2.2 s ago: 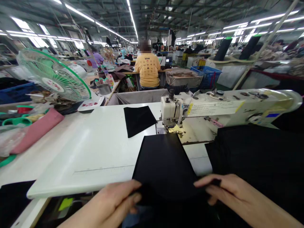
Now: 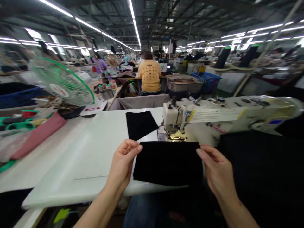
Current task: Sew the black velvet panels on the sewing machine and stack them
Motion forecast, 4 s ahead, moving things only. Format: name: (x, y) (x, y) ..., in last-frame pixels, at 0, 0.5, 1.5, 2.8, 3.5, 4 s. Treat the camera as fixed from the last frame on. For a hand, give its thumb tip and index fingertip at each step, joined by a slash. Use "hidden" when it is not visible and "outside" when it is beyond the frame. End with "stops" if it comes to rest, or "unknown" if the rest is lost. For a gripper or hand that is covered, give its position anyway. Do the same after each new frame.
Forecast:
black velvet panel: (168, 163) (168, 164) (156, 165) (153, 133) (150, 126) (146, 124)
left hand: (145, 147)/(138, 147) (144, 151)/(137, 149) (166, 137)/(165, 137) (169, 151)/(172, 151) (164, 139)/(167, 134) (200, 180)/(205, 150)
right hand: (198, 150)/(200, 148) (198, 146)/(198, 148) (185, 184)/(179, 184) (176, 152)/(172, 150) (256, 163)/(264, 166) (228, 168)/(229, 170)

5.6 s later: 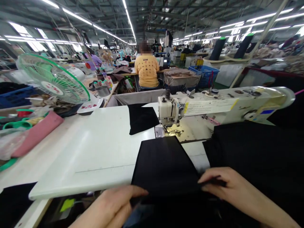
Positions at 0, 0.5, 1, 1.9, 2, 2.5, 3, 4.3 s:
black velvet panel: (165, 171) (164, 164) (161, 160) (167, 154) (167, 154) (168, 156) (168, 157) (147, 153)
right hand: (198, 182)/(197, 186) (179, 151)/(182, 153) (183, 146)/(181, 144) (190, 141)/(192, 139) (191, 141)/(194, 139) (192, 141)/(195, 138) (194, 141)/(198, 138) (176, 160)/(178, 160)

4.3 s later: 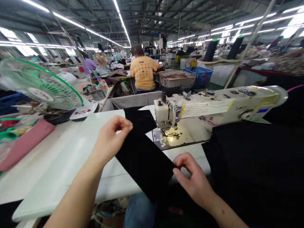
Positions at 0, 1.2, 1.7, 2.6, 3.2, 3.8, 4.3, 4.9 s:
black velvet panel: (144, 161) (152, 161) (152, 151) (151, 152) (152, 155) (152, 154) (153, 153) (149, 144)
left hand: (134, 129)/(131, 130) (160, 134)/(160, 131) (166, 175)/(170, 172) (161, 172)/(166, 171) (172, 178)/(176, 175) (171, 176)/(175, 174) (174, 178)/(175, 178) (169, 167)/(173, 165)
right hand: (175, 167)/(177, 167) (179, 179)/(172, 179) (175, 177)/(171, 175) (177, 170)/(172, 173) (184, 183)/(177, 181) (182, 183)/(175, 179) (183, 182)/(176, 178) (175, 165)/(168, 158)

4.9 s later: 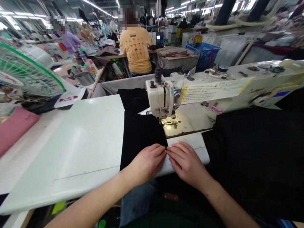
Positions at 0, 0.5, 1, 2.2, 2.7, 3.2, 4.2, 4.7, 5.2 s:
black velvet panel: (142, 136) (138, 117) (135, 112) (132, 112) stops
black velvet panel: hidden hidden hidden (194, 172) (157, 47) (158, 179) (159, 159) (161, 161) (161, 163)
left hand: (165, 160)/(169, 157) (158, 131)/(161, 131) (154, 126)/(156, 120) (166, 133)/(157, 137) unknown
right hand: (171, 158)/(163, 151) (163, 134)/(160, 131) (248, 145)/(251, 142) unknown

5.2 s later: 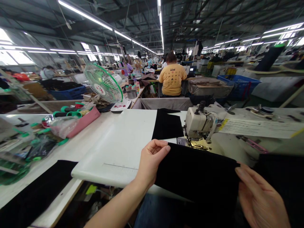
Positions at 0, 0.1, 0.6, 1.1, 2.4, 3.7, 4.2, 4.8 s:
black velvet panel: (199, 176) (200, 176) (198, 174) (189, 166) (179, 153) (167, 127) (165, 129) (165, 129)
black velvet panel: hidden hidden hidden hidden hidden hidden outside (261, 195)
left hand: (171, 147)/(167, 148) (171, 147)/(166, 148) (169, 147)/(160, 148) (168, 136)/(161, 137) (196, 188)/(199, 189) (182, 143)/(184, 137) (213, 179)/(229, 169) (216, 158)/(233, 151)
right hand: (236, 170)/(236, 165) (237, 170)/(238, 164) (233, 163)/(232, 163) (223, 165)/(227, 166) (205, 189)/(196, 183) outside outside (279, 205)/(266, 173)

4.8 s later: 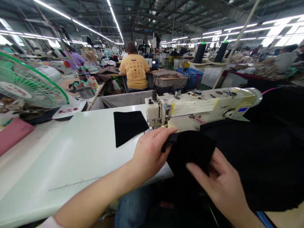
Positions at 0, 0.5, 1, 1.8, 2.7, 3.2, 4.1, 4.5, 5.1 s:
black velvet panel: (191, 158) (169, 109) (158, 190) (166, 174) (169, 171) (158, 162) (157, 162) (156, 163) (154, 163)
left hand: (165, 142)/(176, 132) (130, 82)/(129, 76) unknown
right hand: (198, 161)/(193, 142) (218, 100)/(212, 86) (199, 191)/(203, 198) (182, 162)/(185, 166) (189, 146)/(189, 143) (184, 145)/(187, 141) (183, 144)/(186, 141) (183, 141)/(184, 142) (180, 140)/(182, 141)

